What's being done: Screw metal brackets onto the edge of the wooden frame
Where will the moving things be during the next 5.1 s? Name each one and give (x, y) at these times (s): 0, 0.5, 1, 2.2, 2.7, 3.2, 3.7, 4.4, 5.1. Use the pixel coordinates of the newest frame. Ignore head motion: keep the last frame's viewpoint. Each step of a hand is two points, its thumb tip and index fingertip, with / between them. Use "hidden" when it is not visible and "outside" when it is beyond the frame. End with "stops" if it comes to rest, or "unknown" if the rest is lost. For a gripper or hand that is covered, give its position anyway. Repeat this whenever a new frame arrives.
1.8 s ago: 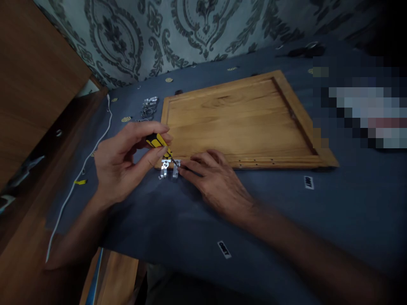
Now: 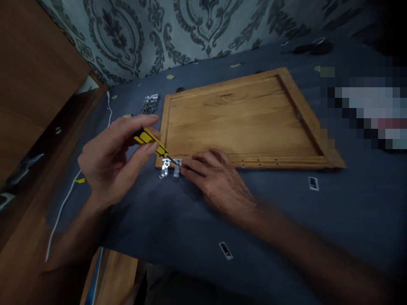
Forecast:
left hand: (155, 144)/(158, 117) (160, 147)/(168, 120) (166, 146)/(174, 122) (169, 151)/(156, 140) (169, 149)/(155, 141) (152, 140)/(137, 125) (157, 145)/(146, 131) (157, 144)/(150, 134) (160, 149)/(158, 135)

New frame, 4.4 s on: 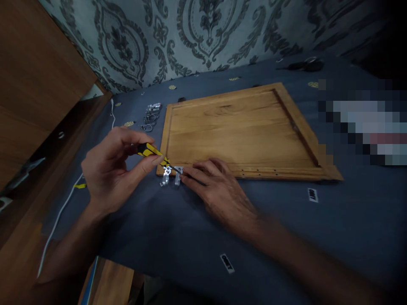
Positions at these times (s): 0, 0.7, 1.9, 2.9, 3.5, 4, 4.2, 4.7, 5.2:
yellow and black screwdriver: (157, 156) (159, 157) (164, 156) (160, 156) (148, 151) (154, 153) (142, 148) (131, 139) (126, 139)
left hand: (161, 154)/(155, 145) (163, 158)/(163, 146) (164, 158)/(174, 141) (157, 155)/(166, 135) (150, 149)/(148, 124) (154, 150)/(157, 131) (141, 139)/(140, 120) (131, 130)/(128, 115) (126, 128)/(123, 115)
right hand: (191, 183)/(180, 180) (193, 185)/(178, 180) (194, 182)/(180, 180) (194, 183)/(179, 180) (194, 183)/(179, 180) (194, 184)/(178, 180) (194, 184)/(179, 180) (197, 183)/(175, 180) (202, 184)/(177, 181)

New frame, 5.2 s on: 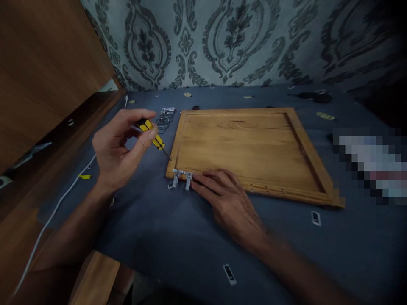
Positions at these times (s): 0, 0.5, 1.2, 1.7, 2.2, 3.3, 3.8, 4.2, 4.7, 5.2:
yellow and black screwdriver: (155, 138) (159, 142) (161, 144) (162, 145) (164, 146) (177, 156) (180, 155) (180, 155) (182, 156) (184, 155)
left hand: (157, 128)/(157, 116) (161, 133)/(163, 118) (163, 137)/(167, 122) (164, 137)/(167, 121) (166, 139)/(170, 125) (177, 151)/(183, 137) (179, 154)/(188, 137) (179, 154)/(187, 137) (179, 154)/(193, 138) (180, 154)/(191, 134)
right hand: (211, 192)/(186, 185) (210, 190)/(187, 185) (213, 191)/(186, 185) (213, 191)/(188, 183) (206, 191)/(186, 184) (201, 191)/(187, 186) stops

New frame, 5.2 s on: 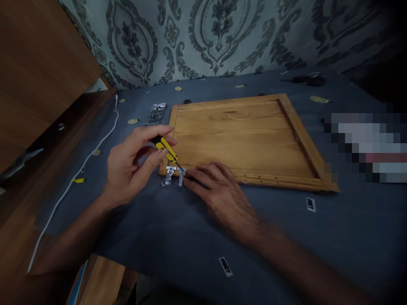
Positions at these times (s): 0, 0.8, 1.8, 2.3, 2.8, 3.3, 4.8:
left hand: (165, 151)/(173, 130) (159, 145)/(167, 125) (167, 152)/(169, 136) (169, 155)/(173, 137) (169, 155)/(175, 137) (168, 155)/(175, 138) (173, 161)/(179, 143)

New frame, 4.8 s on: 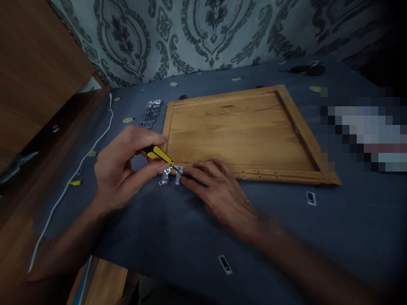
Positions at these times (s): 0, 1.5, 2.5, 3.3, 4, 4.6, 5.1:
yellow and black screwdriver: (163, 158) (159, 155) (162, 153) (154, 152) (156, 153) (159, 156) (161, 157)
left hand: (166, 160)/(171, 141) (161, 157)/(168, 138) (161, 152)/(174, 128) (155, 150)/(160, 127) (156, 153)/(164, 130) (160, 155)/(170, 136) (164, 157)/(173, 145)

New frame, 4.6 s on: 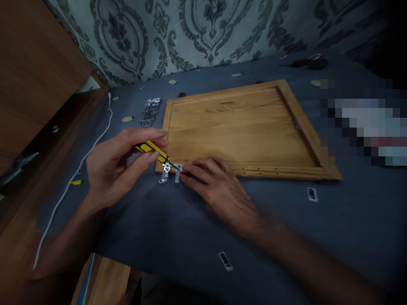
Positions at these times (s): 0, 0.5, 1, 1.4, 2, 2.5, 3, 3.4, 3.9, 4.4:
yellow and black screwdriver: (157, 153) (159, 154) (161, 156) (160, 156) (145, 150) (153, 151) (156, 153) (158, 155) (159, 156) (155, 155)
left hand: (158, 153)/(168, 133) (162, 155)/(170, 143) (166, 159)/(173, 147) (162, 157)/(173, 144) (146, 145)/(147, 125) (154, 150)/(160, 130) (158, 153)/(166, 140) (161, 153)/(165, 146) (164, 154)/(169, 147) (156, 151)/(160, 133)

